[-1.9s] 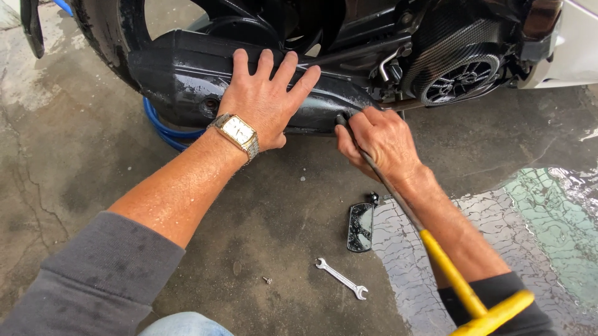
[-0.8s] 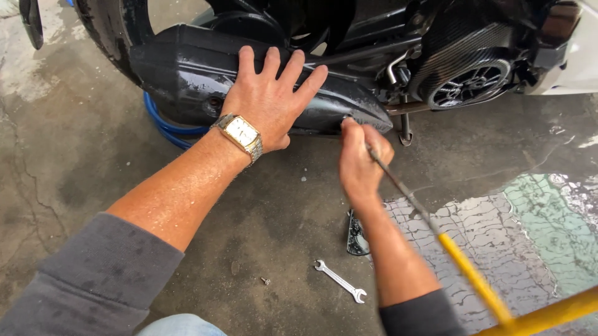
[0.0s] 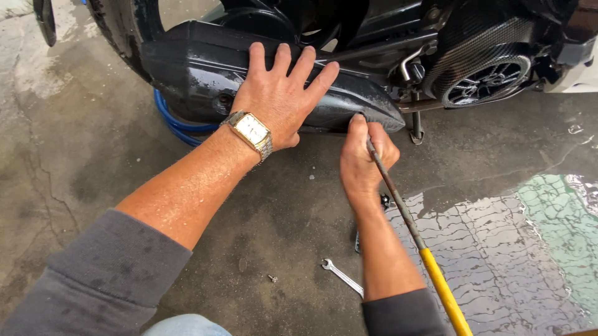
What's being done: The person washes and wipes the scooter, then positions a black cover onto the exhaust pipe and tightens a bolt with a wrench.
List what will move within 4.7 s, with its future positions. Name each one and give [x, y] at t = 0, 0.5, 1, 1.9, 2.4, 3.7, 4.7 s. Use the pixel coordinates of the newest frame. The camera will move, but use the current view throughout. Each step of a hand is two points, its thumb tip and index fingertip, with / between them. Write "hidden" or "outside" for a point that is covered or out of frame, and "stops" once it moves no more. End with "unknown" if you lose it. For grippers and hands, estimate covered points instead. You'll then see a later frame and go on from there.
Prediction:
yellow T-handle socket wrench: [427, 254] [463, 241] [447, 246] [439, 239] [435, 241] [423, 215] [408, 207]
black exhaust cover: [273, 93] [274, 93] [274, 92] [277, 97] [262, 104] stops
left hand: [290, 134]/[335, 63] [291, 137]/[335, 64] [292, 136]/[336, 63] [288, 137]/[330, 74] [419, 313]/[486, 274] outside outside/[528, 328]
right hand: [362, 120]/[361, 148] [359, 119]/[371, 129] [359, 116]/[369, 134] [360, 113]/[368, 131] [356, 123]/[367, 136] [349, 110]/[365, 132] outside/[453, 273]

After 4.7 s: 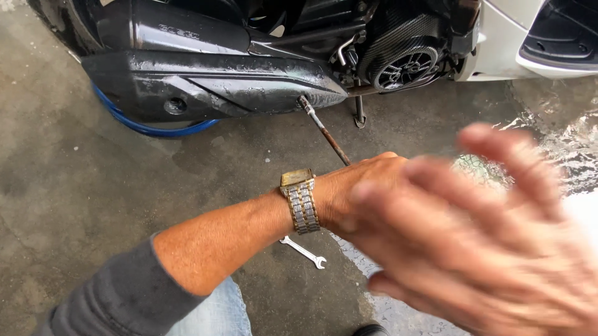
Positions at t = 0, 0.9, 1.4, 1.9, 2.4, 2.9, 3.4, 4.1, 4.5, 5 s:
yellow T-handle socket wrench: [340, 153] [348, 147] [373, 169] [364, 174] [362, 166] [363, 180] [359, 181] [358, 206] [364, 220] [346, 231]
black exhaust cover: [215, 86] [215, 86] [215, 86] [215, 86] [215, 86] [215, 86] [221, 71] [223, 73] [234, 79] [230, 76]
left hand: [422, 239]/[417, 228] [381, 218]/[397, 233] [410, 217]/[429, 266] [385, 234]/[390, 220] [234, 121]/[240, 133] [182, 58]/[23, 14] [177, 105]/[131, 1] [171, 96]/[134, 4] [177, 100]/[136, 5] [168, 107]/[133, 13]
right hand: [386, 265]/[363, 184] [420, 261]/[356, 176] [382, 297]/[444, 194] [389, 244]/[430, 204] [376, 204]/[368, 167] [369, 214]/[368, 170] [365, 208]/[366, 171] [350, 231]/[362, 198] [350, 218]/[360, 201] [322, 247]/[318, 232]

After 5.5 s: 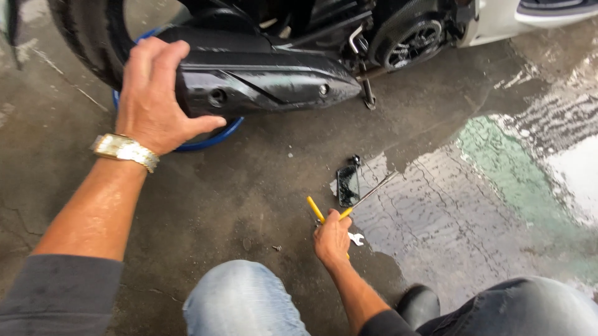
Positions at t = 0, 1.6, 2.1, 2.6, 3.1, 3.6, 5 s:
yellow T-handle socket wrench: [349, 211] [349, 228] stops
black exhaust cover: [255, 82] [297, 65] [267, 76] [232, 89] [196, 72] [276, 80] [276, 80]
small silver bolt: [277, 248] [277, 248] [277, 248] [272, 222] [211, 76] [207, 71] [214, 68]
right hand: [324, 229]/[332, 217] [324, 190]/[323, 188] [294, 219]/[286, 216] [274, 226]/[274, 229] [218, 85]/[225, 89] [215, 75]/[220, 65] [225, 50]/[226, 15]

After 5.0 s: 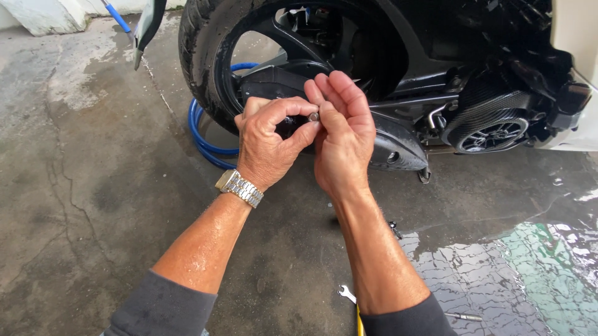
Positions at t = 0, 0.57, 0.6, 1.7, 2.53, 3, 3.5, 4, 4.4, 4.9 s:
black exhaust cover: [381, 140] [381, 140] [381, 140] [331, 124] [322, 126] [317, 123] [310, 122] [307, 119] stops
small silver bolt: [314, 116] [313, 114] [311, 113] [325, 136] [295, 140] [299, 136] stops
left hand: [323, 124]/[315, 108] [322, 130]/[311, 114] [321, 130]/[311, 112] [275, 89]/[248, 61] [271, 95]/[251, 69] stops
right hand: [325, 102]/[336, 74] [317, 117]/[321, 106] [318, 116]/[320, 108] [329, 139]/[323, 133] [301, 137]/[294, 130] [305, 137]/[304, 131] [302, 140]/[302, 132] [303, 138]/[306, 132] [300, 139]/[301, 131] [308, 132]/[306, 133]

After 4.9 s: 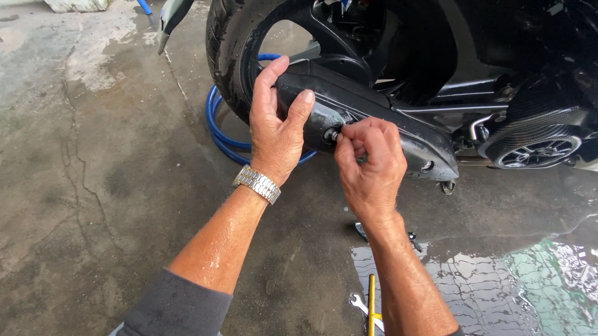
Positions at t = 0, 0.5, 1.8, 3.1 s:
right hand: [345, 135]/[344, 137] [332, 138]/[334, 131] stops

